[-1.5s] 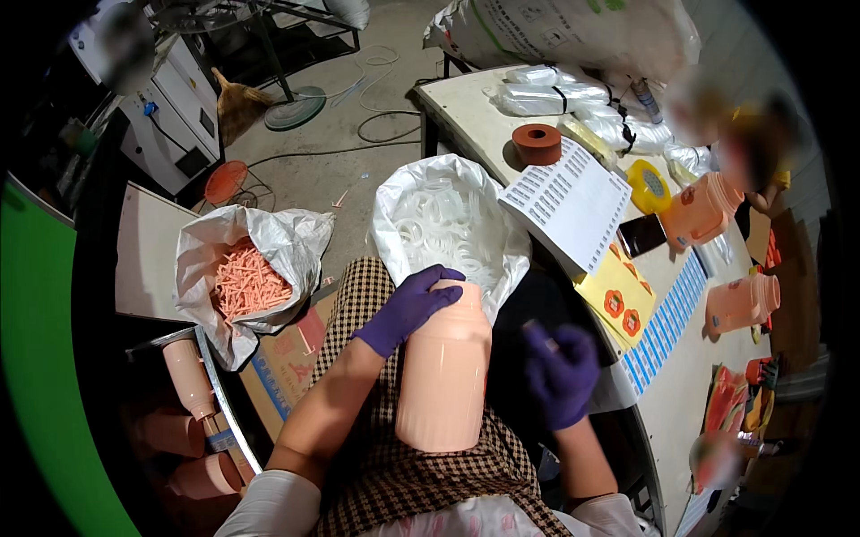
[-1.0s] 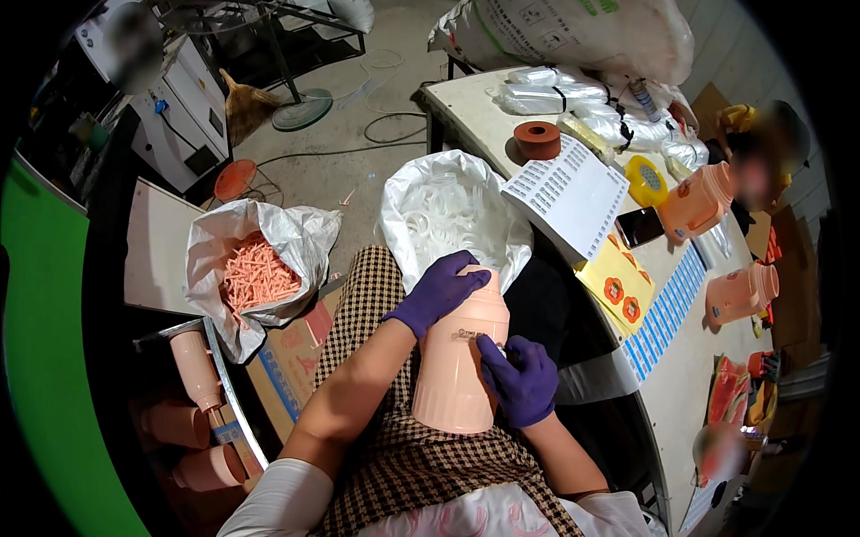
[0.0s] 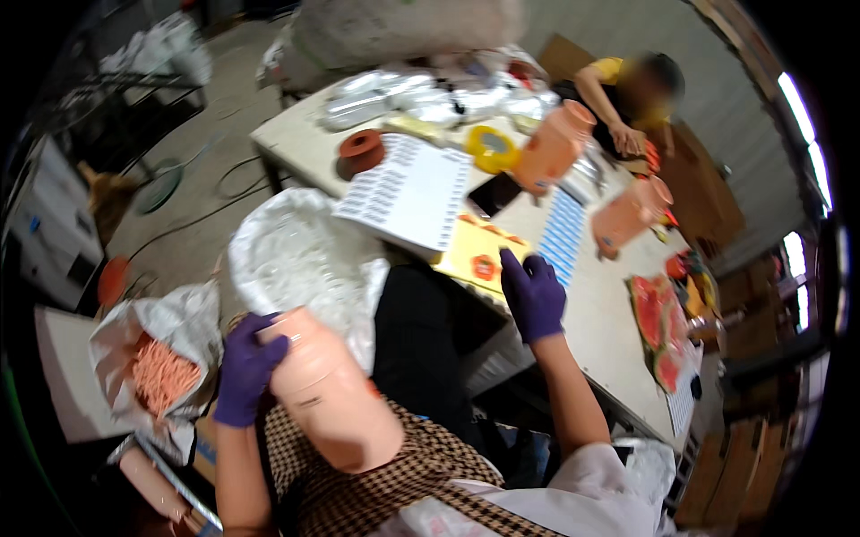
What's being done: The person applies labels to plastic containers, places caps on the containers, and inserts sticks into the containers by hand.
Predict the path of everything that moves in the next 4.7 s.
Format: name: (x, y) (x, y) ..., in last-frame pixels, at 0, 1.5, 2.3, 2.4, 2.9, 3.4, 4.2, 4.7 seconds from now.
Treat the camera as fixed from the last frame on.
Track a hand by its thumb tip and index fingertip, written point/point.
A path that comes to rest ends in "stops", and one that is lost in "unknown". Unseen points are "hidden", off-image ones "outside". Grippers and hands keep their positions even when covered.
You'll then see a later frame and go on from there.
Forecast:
pink plastic jug: (331, 392) hidden (627, 221) stops
pink plastic jug: (152, 483) (159, 489) (222, 458) (208, 441) (204, 419) (198, 415) (219, 435) (207, 431)
pink plastic stick: hidden hidden (228, 462) (255, 439) (268, 413) (239, 422) hidden hidden
left hand: (289, 348)/(279, 325) (183, 514)/(188, 507) (244, 471)/(209, 454) (263, 451)/(224, 428) (270, 432)/(239, 407) (241, 411)/(209, 388) (250, 450)/(196, 428) (263, 448)/(212, 408)
right hand: (509, 274)/(507, 252) (539, 251)/(540, 228) (297, 460)/(265, 456) (281, 463)/(246, 449) (273, 451)/(246, 424) (258, 440)/(229, 415) (325, 365)/(329, 349) (247, 435)/(238, 434)

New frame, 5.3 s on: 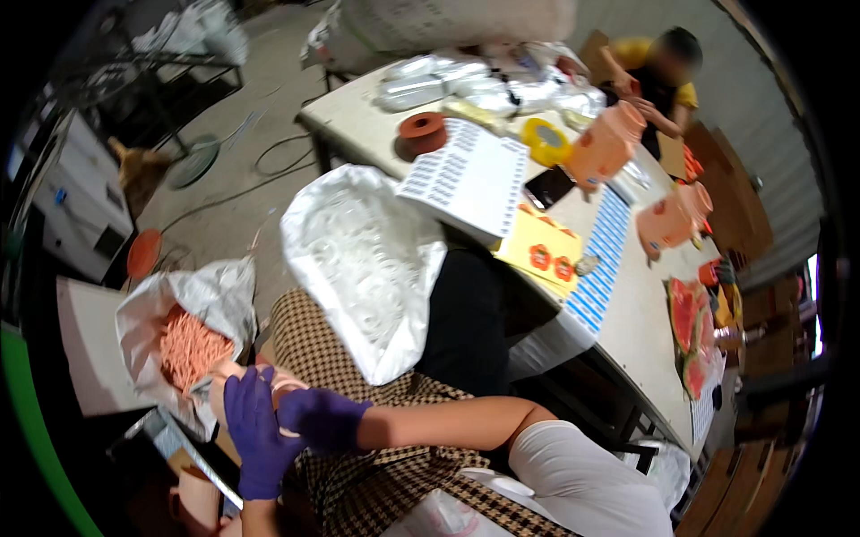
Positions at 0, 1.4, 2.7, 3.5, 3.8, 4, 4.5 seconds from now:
pink plastic jug: (258, 400) (383, 341) (395, 363) (427, 366) stops
left hand: (310, 414)/(271, 374) (392, 412)/(423, 408) (374, 307)/(378, 283) (479, 258)/(509, 225) (524, 235)/(541, 220) (523, 235)/(545, 220) (522, 236)/(532, 225)
right hand: (295, 428)/(289, 420) (537, 312)/(543, 308) (543, 263)/(551, 247) (540, 252)/(546, 243) (542, 253)/(546, 247) (542, 257)/(547, 250) (567, 279)/(572, 275)

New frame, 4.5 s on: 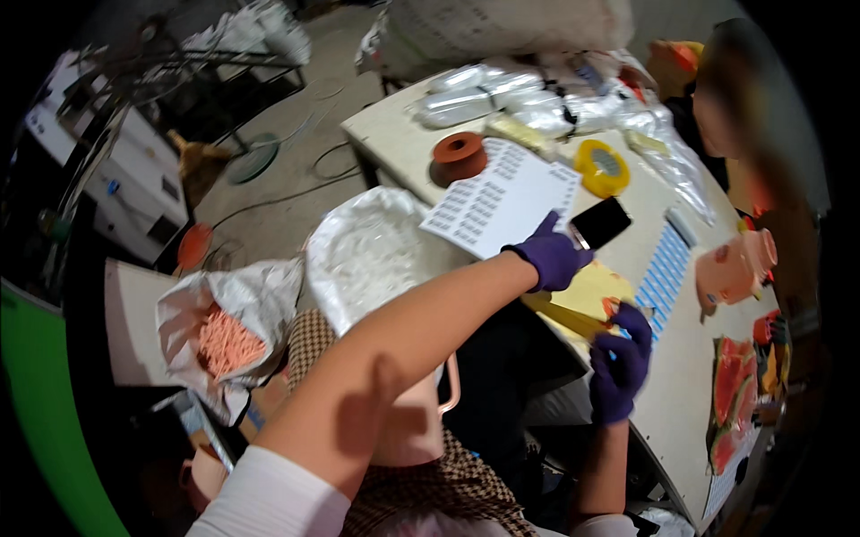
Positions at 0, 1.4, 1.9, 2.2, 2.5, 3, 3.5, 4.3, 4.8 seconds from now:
pink plastic jug: (410, 419) (384, 405) (425, 227) (446, 174) (448, 175) (324, 384) (352, 426) (352, 446) (673, 406)
small knife with wrapped handle: hidden (641, 316) (649, 277) (631, 266) (608, 252) (556, 225) (439, 408) (612, 331) (616, 318)
red flower sticker: hidden (405, 442) (490, 252) (461, 297) (438, 332) (410, 372) (403, 410) (393, 461) hidden
small printed logo label: hidden hidden hidden hidden hidden (538, 217) (374, 408) hidden hidden
left hand: (563, 275)/(578, 262) (358, 371)/(359, 345) (432, 236)/(373, 219) (483, 142)/(443, 135) (491, 151)/(451, 139) (351, 260)/(353, 263) (372, 320)/(382, 300) (351, 342)/(366, 323) (488, 359)/(506, 332)
right hand: (595, 339)/(601, 336) (639, 330)/(656, 311) (648, 296)/(660, 267) (534, 203)/(534, 191) (512, 196)/(513, 194) (550, 261)/(546, 227) (407, 435)/(376, 417) (584, 341)/(619, 293) (637, 455)/(659, 437)

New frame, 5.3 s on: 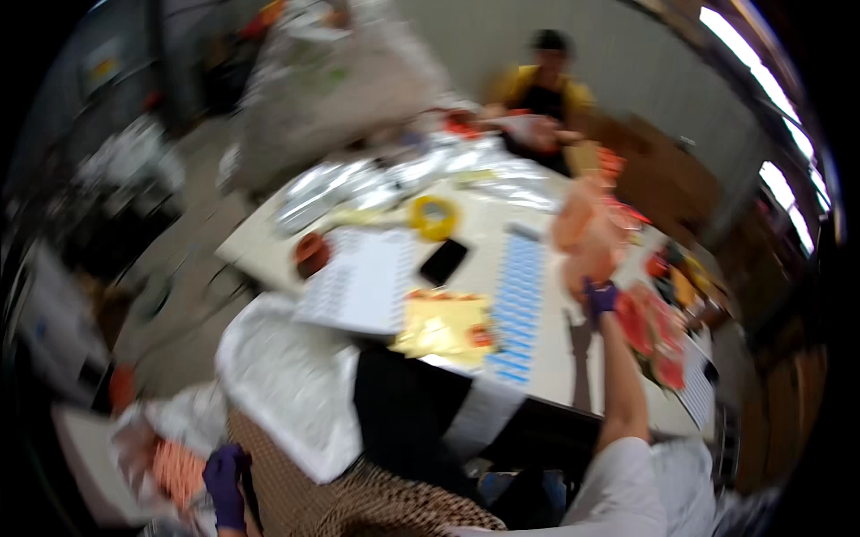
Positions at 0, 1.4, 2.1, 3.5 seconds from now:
pink plastic jug: hidden (154, 510) (267, 516) (125, 460)
left hand: (255, 461)/(242, 449) outside (274, 528)/(225, 497) (121, 460)/(75, 459)
right hand: (592, 287)/(605, 290) (306, 457)/(293, 429) outside/(223, 483) (329, 433)/(328, 424)

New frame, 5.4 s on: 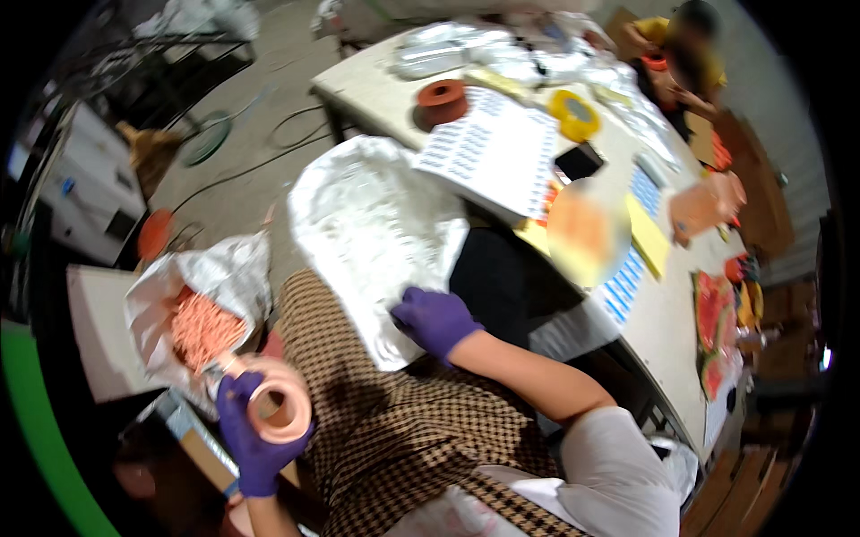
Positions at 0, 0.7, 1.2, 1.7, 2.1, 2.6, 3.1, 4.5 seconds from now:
pink plastic jug: (273, 397) (389, 324) (404, 328) (405, 330) (347, 350) (409, 353) stops
yellow sticker backing sheet: (648, 235) (648, 235) (648, 235) (648, 235) (648, 235) (648, 235) (648, 235) (412, 298)
small knife with wrapped handle: hidden (618, 255) (618, 255) (618, 255) (618, 255) (614, 252) (599, 251) (641, 249)
red flower sticker: (686, 180) (686, 180) (686, 180) (686, 180) (686, 180) (686, 180) (686, 180) (461, 341)
left hand: (231, 407)/(250, 378) (401, 424)/(418, 394) (393, 371)/(440, 396) (414, 415)/(443, 425) (241, 304)/(253, 246) (379, 265)/(408, 232) (580, 287)/(590, 256) (358, 297)/(314, 235)
right hand: (407, 317)/(398, 301) (602, 306)/(610, 300) (473, 272)/(477, 265) (402, 268)/(409, 257) (449, 345)/(443, 307) (606, 273)/(617, 252) (602, 262)/(605, 246) (495, 344)/(522, 256)

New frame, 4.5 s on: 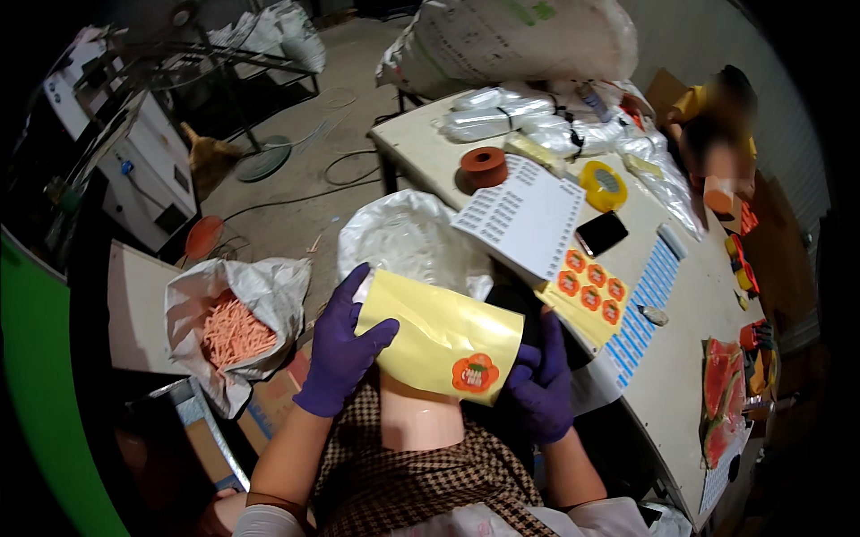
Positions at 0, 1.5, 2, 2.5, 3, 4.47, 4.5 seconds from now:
pink plastic jug: (421, 409) (421, 409) (421, 409) (421, 409) (421, 409) (416, 381) (415, 381)
yellow sticker backing sheet: (439, 336) (404, 384) (389, 397) (380, 420) (326, 384) (590, 437) (604, 436)
red flower sticker: (473, 373) (447, 379) (426, 395) (406, 410) (478, 390) (456, 379) (450, 379)
left hand: (395, 326)/(366, 270) (424, 369)/(427, 326) (411, 375)/(424, 340) (393, 388)/(413, 367) (301, 357)/(293, 332) (434, 324)/(438, 288) (414, 309)/(416, 275)
right hand: (502, 385)/(538, 314) (451, 397)/(452, 367) (436, 403)/(434, 384) (434, 411)/(423, 406) (488, 369)/(494, 363) (599, 453)/(597, 450) (604, 452)/(602, 449)

